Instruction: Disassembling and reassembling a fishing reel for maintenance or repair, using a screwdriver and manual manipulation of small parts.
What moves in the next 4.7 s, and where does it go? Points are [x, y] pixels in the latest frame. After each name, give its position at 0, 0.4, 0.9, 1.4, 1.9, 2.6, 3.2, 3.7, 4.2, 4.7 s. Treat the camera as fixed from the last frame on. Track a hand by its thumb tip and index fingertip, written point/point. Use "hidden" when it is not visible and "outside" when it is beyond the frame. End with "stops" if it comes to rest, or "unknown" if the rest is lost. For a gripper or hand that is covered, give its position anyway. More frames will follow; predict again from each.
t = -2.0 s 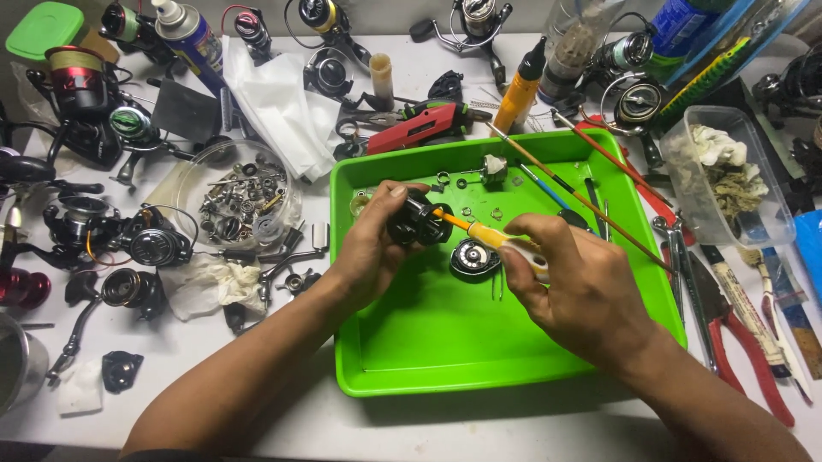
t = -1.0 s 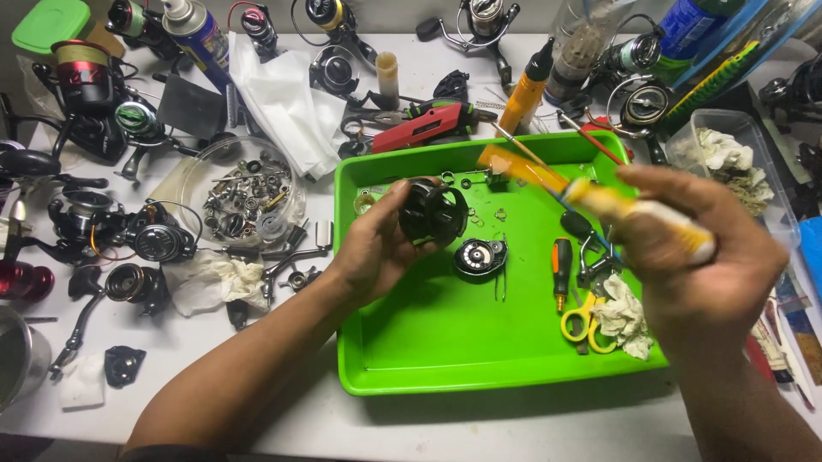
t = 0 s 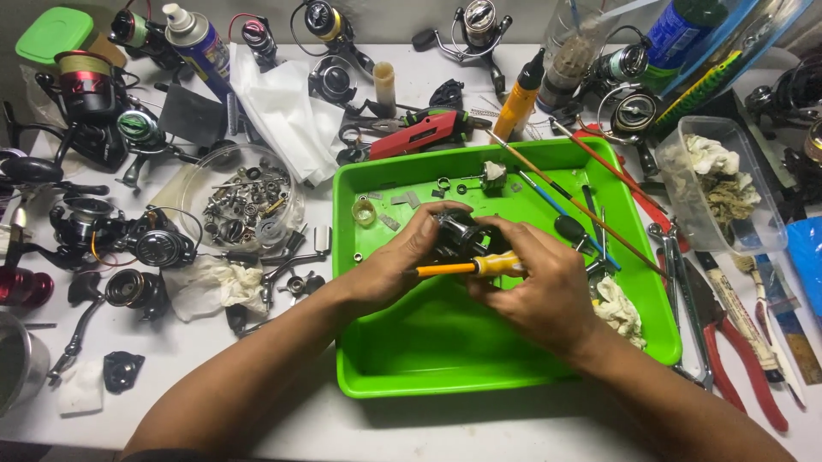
yellow and white screwdriver: [480, 266] [452, 284] [448, 291] [433, 312] [502, 230] [508, 248] [502, 249] [498, 249] [497, 255] [495, 257]
black fishing reel frame: [455, 237] [446, 246] [441, 252] [425, 251] [417, 216] [416, 228] [413, 229] stops
left hand: [431, 219]/[464, 207] [416, 225]/[469, 212] [396, 222]/[461, 201] [414, 210]/[459, 225] [392, 217]/[420, 164] [410, 242]/[420, 193] [415, 245]/[422, 196] [414, 248]/[424, 194] [435, 260]/[428, 211] [434, 254]/[429, 214]
right hand: [456, 278]/[480, 216] [435, 287]/[465, 222] [449, 273]/[457, 225] [454, 260]/[395, 251] [508, 264]/[502, 243] [515, 266]/[509, 246] [510, 263]/[502, 252] [521, 252]/[504, 257] [517, 258]/[496, 267] [503, 267]/[489, 264]

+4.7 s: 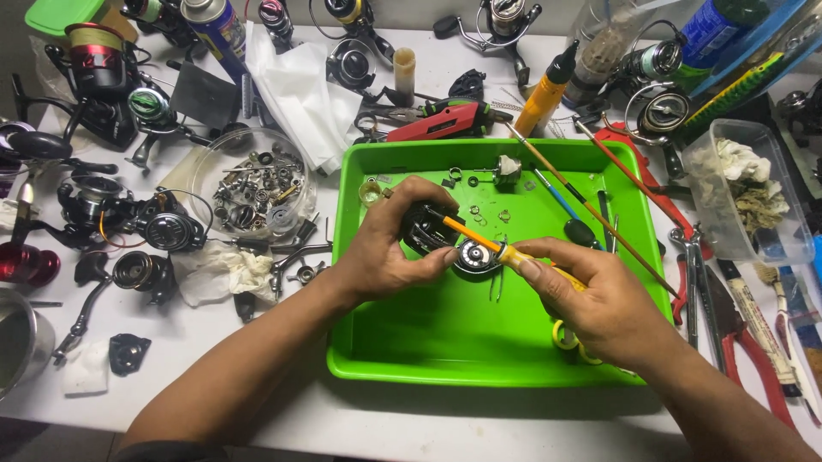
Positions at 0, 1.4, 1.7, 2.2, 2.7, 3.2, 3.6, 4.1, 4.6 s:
yellow and white screwdriver: [514, 257] [517, 232] [525, 223] [516, 222] [525, 225] [525, 229] [521, 232] [516, 242] [518, 247]
left hand: [453, 251]/[450, 209] [446, 228]/[446, 194] [451, 229]/[450, 191] [445, 220]/[443, 186] [452, 236]/[447, 189] [455, 232]/[446, 187] [416, 197]/[441, 186] [425, 191]/[449, 193] [433, 194]/[454, 213]
right hand: [523, 268]/[506, 263] [565, 247]/[553, 201] [573, 228]/[554, 193] [566, 229]/[543, 195] [582, 228]/[565, 191] [547, 253]/[588, 190] [542, 259]/[576, 202] [549, 268]/[554, 225] [543, 268]/[568, 231]

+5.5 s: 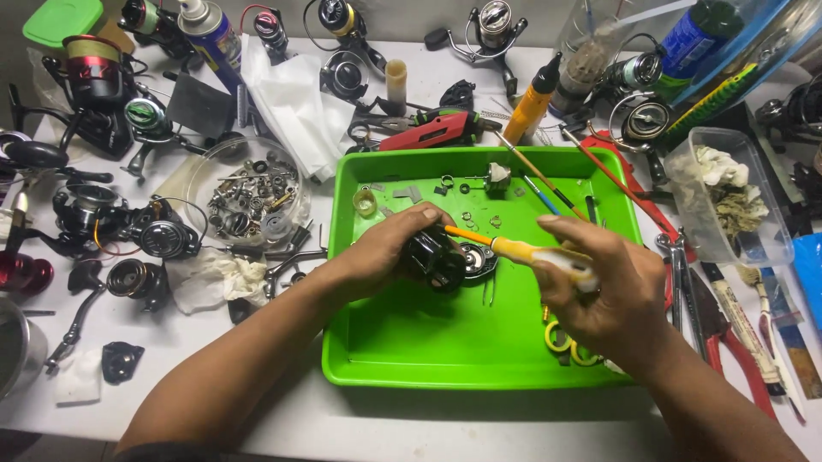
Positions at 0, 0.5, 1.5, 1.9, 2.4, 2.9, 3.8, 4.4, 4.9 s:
yellow and white screwdriver: [514, 250] [515, 250] [578, 240] [529, 258] [521, 256] [518, 256] [519, 250] [518, 245] [656, 257]
black fishing reel frame: [434, 257] [434, 257] [438, 256] [442, 252] [439, 251] [439, 253] [441, 249] [437, 249] [455, 253]
left hand: [435, 211]/[451, 226] [434, 209]/[447, 223] [429, 208]/[458, 226] [427, 208]/[451, 218] [428, 208]/[446, 217] [428, 207]/[446, 216] [427, 207]/[445, 214] [423, 202]/[446, 211] [444, 241]/[470, 226]
right hand: [539, 264]/[552, 228] [534, 275]/[557, 224] [598, 263]/[629, 230] [556, 289]/[595, 257] [543, 287]/[579, 255] [541, 285]/[570, 257] [546, 276]/[570, 231] [551, 265]/[558, 246] [645, 268]/[663, 243]

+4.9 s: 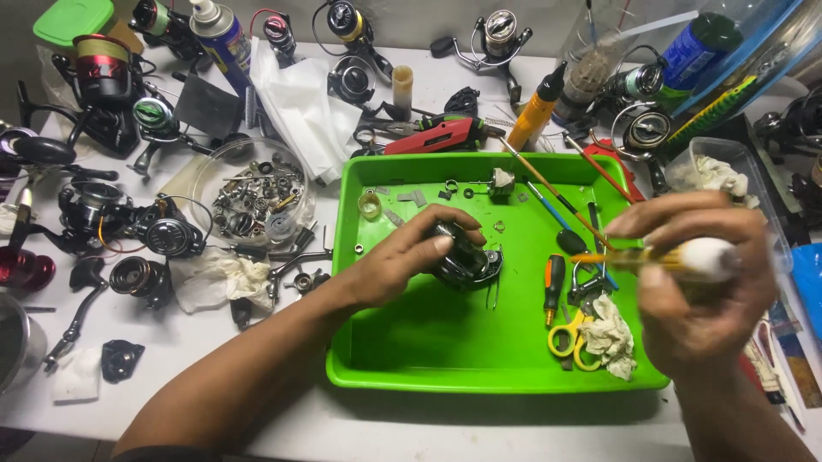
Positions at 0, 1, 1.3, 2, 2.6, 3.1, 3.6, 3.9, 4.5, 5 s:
yellow and white screwdriver: [658, 259] [503, 259] [505, 260] [506, 284] [439, 303] [567, 293] [565, 254] [572, 283] [560, 311] [557, 299]
black fishing reel frame: [459, 254] [452, 256] [452, 252] [434, 217] [415, 193] [423, 233] [422, 240] [410, 229] [392, 238] [410, 207]
left hand: [447, 242]/[473, 228] [475, 286]/[479, 226] [477, 281]/[478, 215] [452, 239]/[443, 179] [392, 172]/[408, 153] [398, 218]/[441, 193] [394, 240]/[436, 201] [375, 210]/[423, 199] [355, 202]/[420, 202] [360, 167]/[419, 173]
right hand: [647, 269]/[665, 245] [467, 256]/[472, 250] [468, 249]/[468, 244] [466, 276]/[469, 265] [397, 316]/[393, 303] [580, 260]/[554, 246] [599, 272]/[584, 246] [614, 302]/[599, 270] [605, 335]/[588, 299] [603, 314]/[592, 286]

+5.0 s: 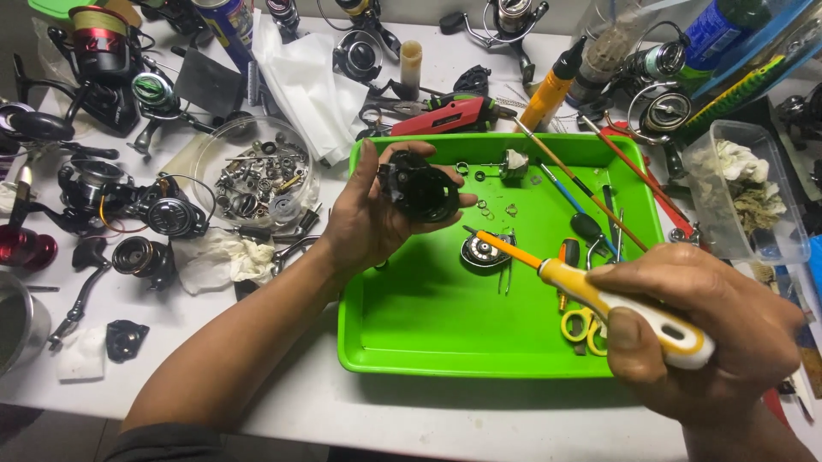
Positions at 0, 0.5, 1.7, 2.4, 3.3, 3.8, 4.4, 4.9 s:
yellow and white screwdriver: [574, 284] [522, 261] [501, 271] [496, 258] [515, 247] [520, 234] stops
black fishing reel frame: [419, 187] [436, 209] [438, 218] [438, 201] [446, 218] stops
left hand: [368, 144]/[429, 152] [404, 186]/[447, 174] [404, 203]/[448, 185] [419, 200]/[442, 168] [432, 183]/[455, 186] [436, 184]/[457, 194] [432, 180]/[457, 195] [430, 177]/[454, 200]
right hand: [623, 299]/[611, 270] [544, 272]/[538, 258] [518, 294]/[518, 271] [499, 295]/[500, 247] [527, 258]/[534, 215] [542, 251]/[541, 192] [537, 243]/[550, 178] [545, 259]/[550, 185]

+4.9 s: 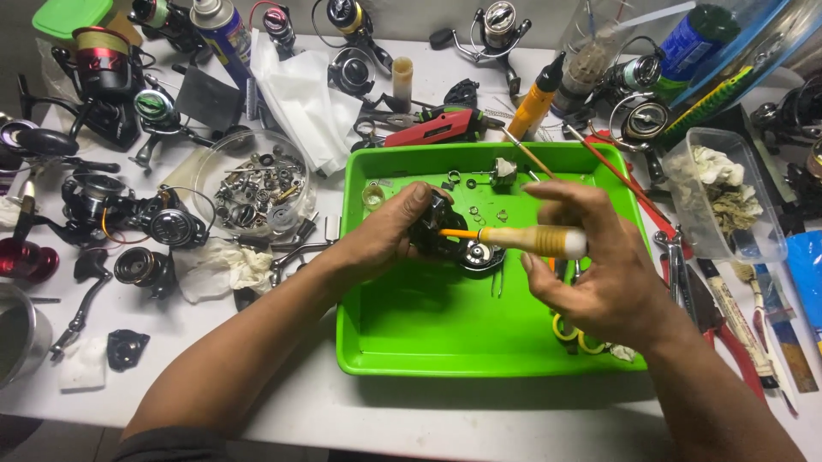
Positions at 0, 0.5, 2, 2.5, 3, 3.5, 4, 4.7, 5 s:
yellow and white screwdriver: [510, 237] [507, 234] [499, 278] [498, 280] [498, 277] [498, 276] [587, 246] [543, 246] [542, 245]
black fishing reel frame: [437, 226] [435, 225] [466, 239] [467, 240] [467, 239] [467, 238] [455, 223] stops
left hand: [423, 187]/[447, 208] [417, 179]/[451, 204] [445, 218]/[469, 218] [447, 220]/[470, 220] [448, 220]/[469, 219] [449, 218]/[471, 221] [434, 221]/[452, 193] [439, 251]/[451, 185] [440, 257]/[455, 191]
right hand: [532, 262]/[535, 193] [530, 257]/[534, 220] [469, 261]/[478, 251] [471, 259]/[476, 256] [474, 260]/[480, 258] [472, 261]/[482, 257] [605, 229]/[592, 198] [587, 236]/[569, 236] [588, 233]/[568, 237]

